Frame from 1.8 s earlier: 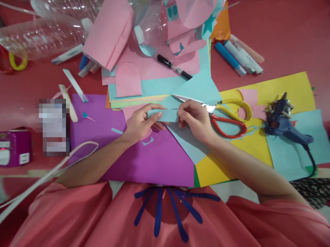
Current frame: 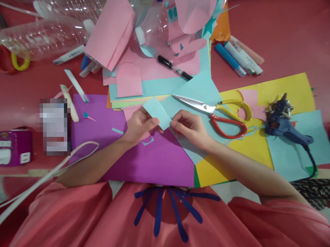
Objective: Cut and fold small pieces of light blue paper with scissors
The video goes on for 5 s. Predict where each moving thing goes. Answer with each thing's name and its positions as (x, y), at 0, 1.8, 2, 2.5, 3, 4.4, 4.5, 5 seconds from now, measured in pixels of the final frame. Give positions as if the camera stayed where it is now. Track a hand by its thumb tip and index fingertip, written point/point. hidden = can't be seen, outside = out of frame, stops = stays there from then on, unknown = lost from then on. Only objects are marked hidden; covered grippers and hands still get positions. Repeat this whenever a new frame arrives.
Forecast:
scissors with red and yellow handles: (214, 111) (203, 148) (200, 148) (198, 149) (196, 149) (203, 142) (212, 135) (211, 112)
folded light blue paper strip: (157, 113) (152, 109) (151, 108) (149, 107) (150, 108) (149, 108) (149, 108) (154, 111)
left hand: (169, 121)/(164, 123) (164, 123)/(159, 130) (163, 122)/(159, 129) (162, 118)/(159, 127) (163, 122)/(159, 129) (165, 120)/(159, 128) (165, 121)/(160, 128) (167, 125)/(161, 132)
right hand: (166, 124)/(174, 129) (197, 151)/(192, 160) (195, 150)/(191, 159) (193, 150)/(189, 158) (190, 152)/(191, 159) (196, 148)/(197, 153) (202, 145)/(199, 141) (212, 119)/(213, 110)

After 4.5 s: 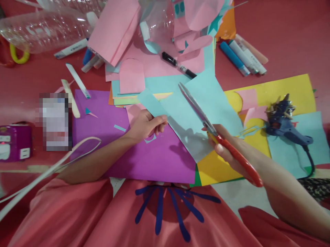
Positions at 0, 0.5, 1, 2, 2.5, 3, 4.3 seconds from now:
scissors with red and yellow handles: (216, 134) (215, 111) stops
folded light blue paper strip: (153, 105) (157, 108) (169, 125) (167, 125) (167, 128) (179, 124) (165, 124)
left hand: (168, 118)/(162, 126) (169, 123)/(164, 130) (175, 135)/(164, 141) (177, 123)/(162, 135) (173, 126)/(159, 136) (174, 121)/(173, 121) (173, 113)/(174, 120)
right hand: (205, 144)/(202, 139) (215, 118)/(216, 109) (167, 124)/(177, 129) (176, 127)/(173, 132) (176, 119)/(176, 114) (179, 119)/(177, 121) (223, 130)/(220, 114)

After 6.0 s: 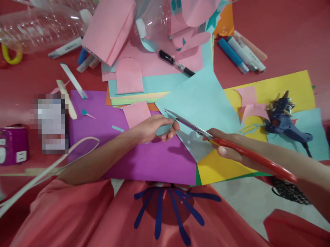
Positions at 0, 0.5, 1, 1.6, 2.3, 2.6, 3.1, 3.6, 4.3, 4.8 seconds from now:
scissors with red and yellow handles: hidden (211, 138) (211, 139) (209, 139) (212, 138) (221, 115) (229, 105) stops
folded light blue paper strip: (164, 128) (164, 129) (165, 128) (164, 128) (164, 128) (164, 128) (169, 129) (178, 111) (181, 110) (183, 114)
left hand: (174, 121)/(176, 130) (174, 122)/(177, 132) (175, 121)/(176, 131) (174, 122)/(175, 132) (175, 122)/(175, 132) (175, 122)/(177, 130) (180, 119)/(183, 130) (174, 111)/(176, 99) (174, 116)/(171, 114) (176, 120)/(177, 121)

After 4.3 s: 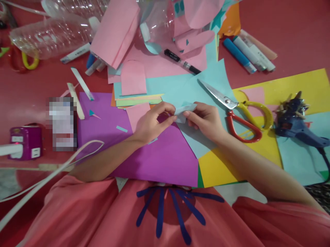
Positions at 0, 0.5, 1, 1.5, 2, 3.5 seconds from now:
folded light blue paper strip: (184, 111) (185, 116) (181, 117) (186, 110) (190, 110) (174, 120)
left hand: (177, 117)/(174, 115) (179, 121)/(180, 122) (179, 121)/(181, 111) (179, 122)/(171, 132) (185, 133)/(185, 137) (170, 116)/(178, 105)
right hand: (182, 111)/(190, 123) (192, 100)/(199, 115) (184, 107)/(193, 115) (188, 102)/(193, 113) (195, 94)/(202, 106) (241, 126)/(235, 105)

